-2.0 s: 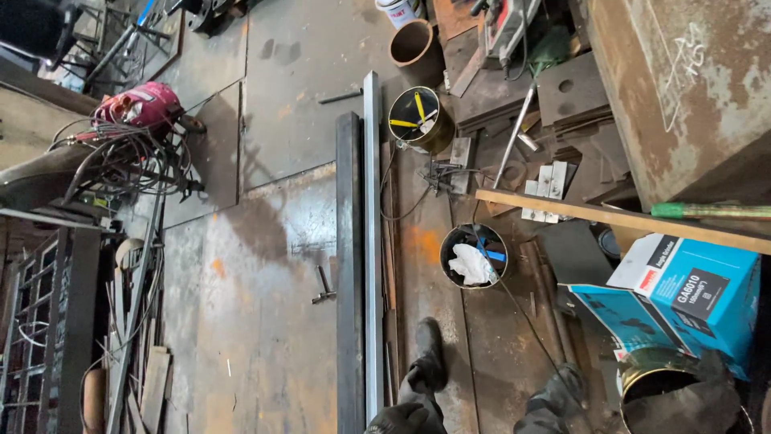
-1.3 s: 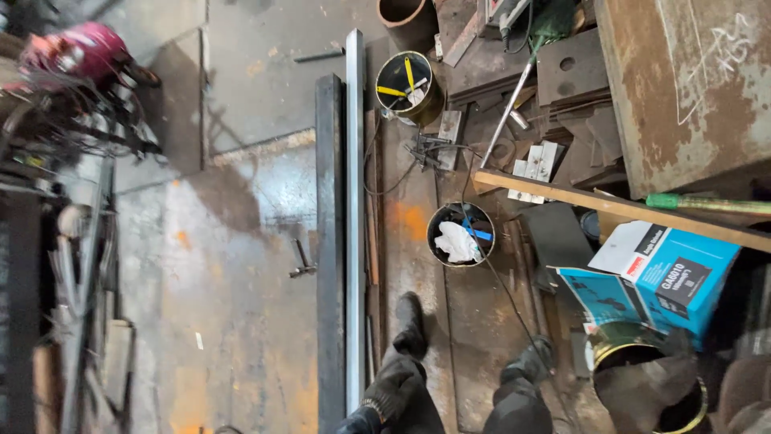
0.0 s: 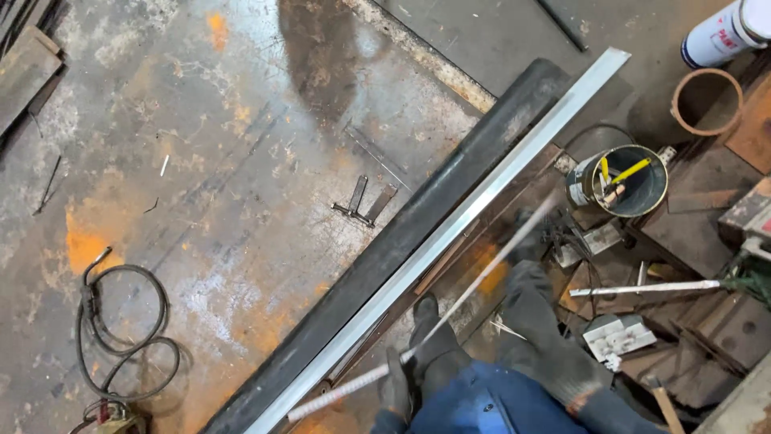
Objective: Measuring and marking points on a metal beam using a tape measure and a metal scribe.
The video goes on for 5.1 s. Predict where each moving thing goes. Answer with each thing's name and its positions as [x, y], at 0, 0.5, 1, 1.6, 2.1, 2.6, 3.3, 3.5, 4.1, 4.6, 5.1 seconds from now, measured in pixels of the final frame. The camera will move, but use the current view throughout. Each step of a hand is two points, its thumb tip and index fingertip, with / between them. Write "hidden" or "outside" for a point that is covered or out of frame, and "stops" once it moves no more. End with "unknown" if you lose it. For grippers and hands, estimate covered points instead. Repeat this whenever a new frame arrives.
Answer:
white tape measure strip: [443, 319] hidden hidden [461, 198] [476, 174] [491, 151] [511, 133] [510, 135] [514, 135] [514, 134] [522, 123]
metal scribe with looped end: [506, 328] [637, 324] [642, 222] [475, 149] [507, 144] [592, 66] [562, 71] [558, 73] [558, 74] [564, 68] [579, 64]
right hand: [495, 347]/[484, 320] [639, 322]/[629, 305] [592, 226]/[586, 223] [482, 150]/[476, 143] [524, 145]/[513, 144] [580, 79]/[586, 78] [562, 77]/[562, 77] [560, 80]/[561, 80] [561, 81]/[562, 81] [564, 79]/[564, 79] [570, 75]/[569, 74]

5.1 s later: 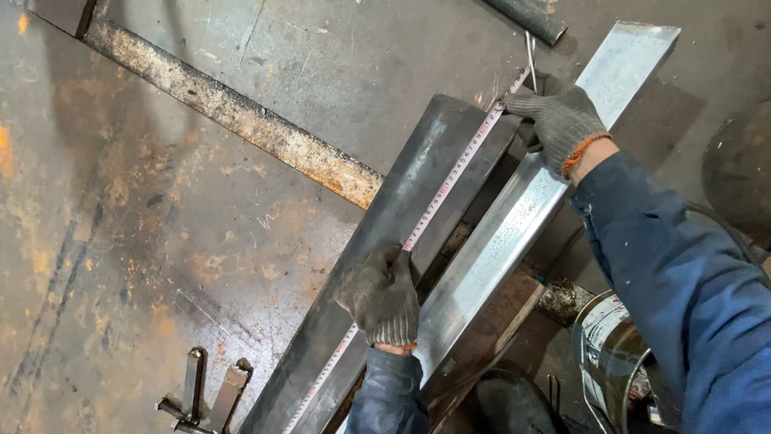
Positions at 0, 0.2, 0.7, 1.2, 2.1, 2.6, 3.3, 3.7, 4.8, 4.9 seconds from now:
white tape measure strip: [407, 246] [411, 240] [414, 237] stops
metal scribe with looped end: [531, 63] [528, 65] [526, 65] [527, 66] [531, 64] [528, 63] [535, 87] [536, 109] [529, 124] [533, 123]
left hand: [403, 249]/[397, 248] [408, 243]/[401, 242] [412, 242]/[404, 241] stops
right hand: [515, 98]/[513, 92] [506, 101]/[508, 97] [505, 102]/[506, 95] [506, 100]/[506, 98] [508, 100]/[505, 93] [506, 100]/[507, 92] [497, 113]/[491, 116] [494, 142]/[501, 136] [493, 150]/[492, 134] [494, 150]/[493, 136]

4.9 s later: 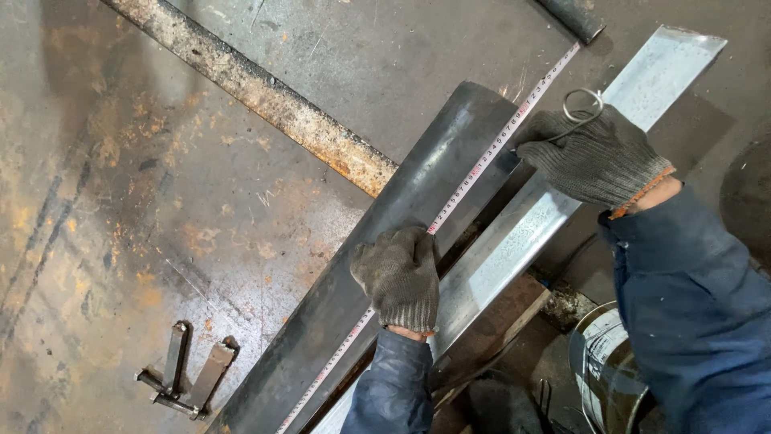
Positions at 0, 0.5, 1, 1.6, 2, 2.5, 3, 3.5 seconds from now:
white tape measure strip: [431, 229] [433, 231] [433, 230] [432, 231] [444, 214] [429, 234] [416, 250] [412, 256]
metal scribe with looped end: [566, 128] [574, 119] [563, 125] [572, 131] [554, 127] [555, 116] [546, 117] [541, 120]
left hand: [428, 237]/[420, 235] [430, 238]/[424, 236] [429, 237]/[422, 235] [430, 236]/[424, 234] [441, 218]/[434, 215] [422, 242]/[418, 239] [408, 258]/[402, 257] [405, 263]/[404, 259]
right hand: [522, 153]/[521, 137] [523, 147]/[522, 137] [520, 150]/[520, 137] [542, 109]/[533, 97] [522, 125]/[521, 96] [526, 111]/[536, 83] [514, 117]/[521, 89] [512, 122]/[515, 92]

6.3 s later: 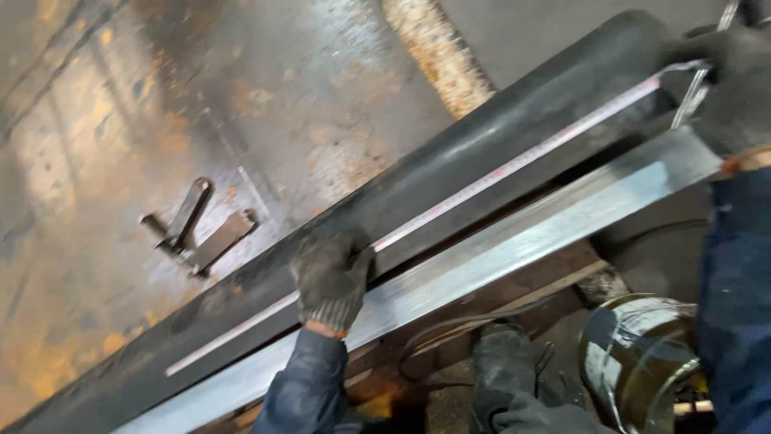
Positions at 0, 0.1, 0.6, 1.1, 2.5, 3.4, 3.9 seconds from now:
white tape measure strip: [428, 217] [427, 217] [408, 228] [427, 217] [389, 238] stops
metal scribe with looped end: hidden [701, 74] [704, 72] [635, 104] [503, 234] [484, 248] [488, 243]

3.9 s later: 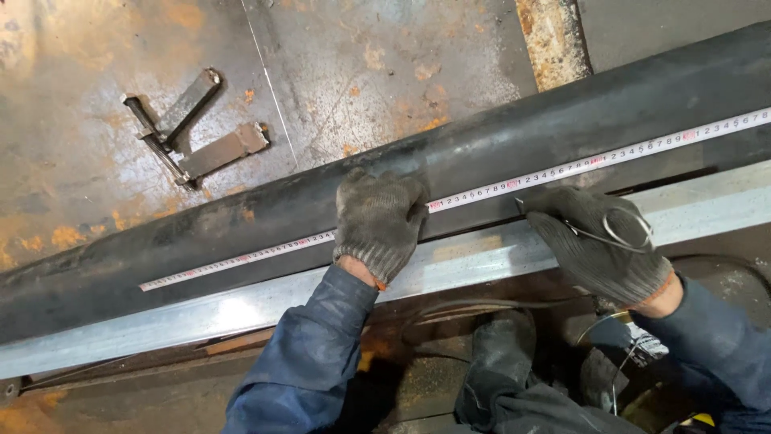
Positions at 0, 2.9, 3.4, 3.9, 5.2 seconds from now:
white tape measure strip: [464, 198] [320, 239] [322, 240] [300, 244] [303, 244]
metal scribe with looped end: [596, 236] hidden hidden [441, 256] [348, 288]
left hand: [423, 206]/[420, 206] [244, 256]/[240, 251] [244, 254]/[244, 254] [237, 256]/[241, 252] [238, 248]/[251, 223]

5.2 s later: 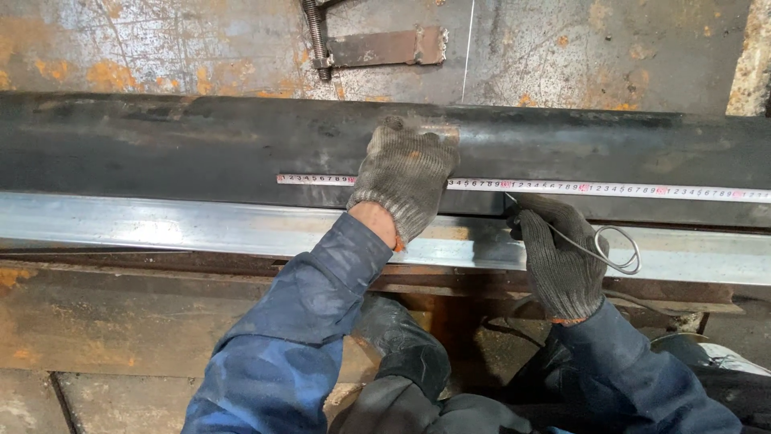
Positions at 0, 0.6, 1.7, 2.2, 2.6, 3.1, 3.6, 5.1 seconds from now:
white tape measure strip: [530, 186] [528, 187] [487, 184] [477, 182] [399, 157] [413, 156] [408, 159] [273, 100]
metal scribe with looped end: [584, 247] [583, 248] [581, 209] [414, 136] [257, 110] [248, 119] [256, 103] hidden
left hand: [434, 165]/[453, 143] [431, 166]/[451, 147] [440, 166]/[452, 148] [458, 170]/[468, 156] [485, 166]/[489, 157] [486, 203]/[507, 173] [495, 173]/[501, 153] [229, 122]/[231, 114]
right hand: [527, 217]/[527, 204] [528, 217]/[529, 206] [562, 187]/[565, 179] [380, 145]/[374, 123] [249, 171]/[258, 162] [252, 175]/[259, 173] [253, 158]/[259, 149] [406, 113]/[408, 91]

